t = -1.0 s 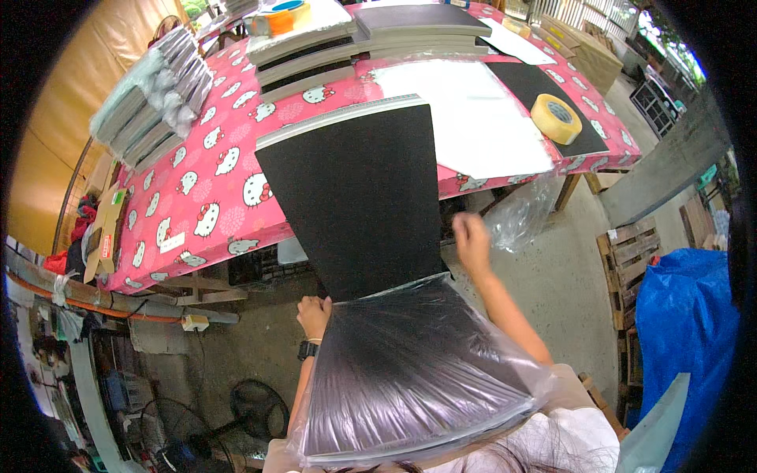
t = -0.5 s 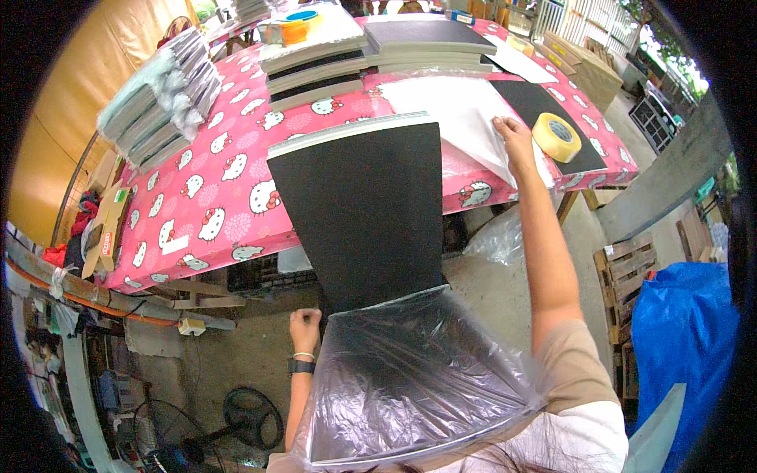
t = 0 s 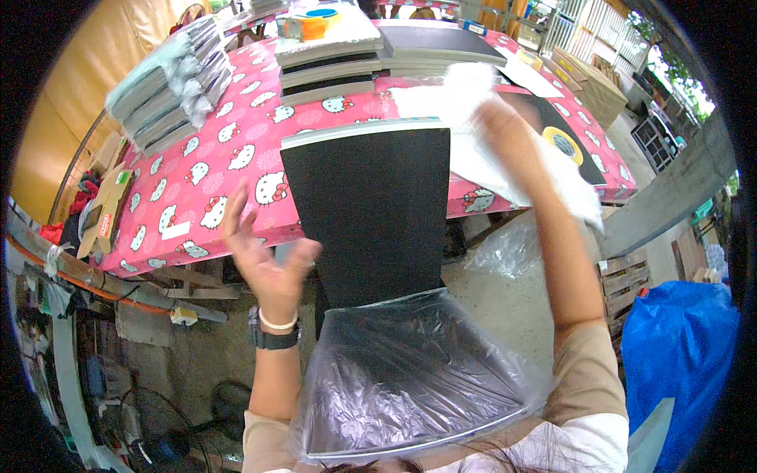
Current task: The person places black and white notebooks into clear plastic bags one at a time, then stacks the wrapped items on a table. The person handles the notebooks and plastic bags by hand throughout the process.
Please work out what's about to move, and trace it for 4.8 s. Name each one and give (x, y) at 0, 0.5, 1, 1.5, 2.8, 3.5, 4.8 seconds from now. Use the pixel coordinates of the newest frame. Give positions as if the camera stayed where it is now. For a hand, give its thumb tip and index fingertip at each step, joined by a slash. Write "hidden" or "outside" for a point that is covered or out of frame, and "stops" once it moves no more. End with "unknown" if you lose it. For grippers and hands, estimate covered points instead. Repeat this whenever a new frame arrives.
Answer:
clear plastic bag: (511, 151) (392, 280) (380, 264) (373, 267) (372, 280) (373, 271) (431, 276)
left hand: (319, 239)/(246, 192) (397, 255)/(392, 249) (381, 236)/(379, 220) (379, 235)/(377, 216) (382, 240)/(384, 238) (343, 242)/(355, 228) (285, 281)/(302, 273)
right hand: (474, 119)/(475, 119) (391, 243)/(388, 224) (401, 215)/(408, 231) (399, 218)/(400, 224) (396, 232)/(399, 236) (408, 210)/(391, 214) (500, 178)/(473, 173)

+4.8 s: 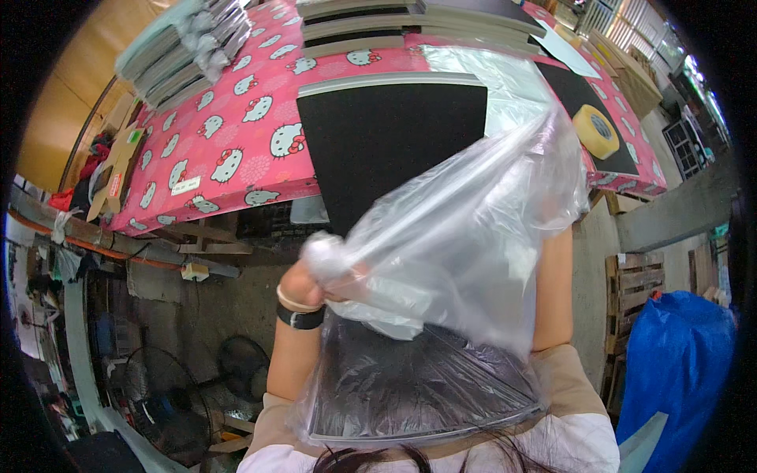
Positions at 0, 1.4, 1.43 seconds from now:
clear plastic bag: (455, 242) (396, 219) (401, 224)
black notebook: (388, 166) (400, 207) (405, 215)
left hand: (295, 237)/(314, 228) (313, 241)/(316, 250) (317, 247)/(319, 256)
right hand: (537, 146)/(508, 137) (503, 226)/(498, 220) (500, 237)/(497, 232)

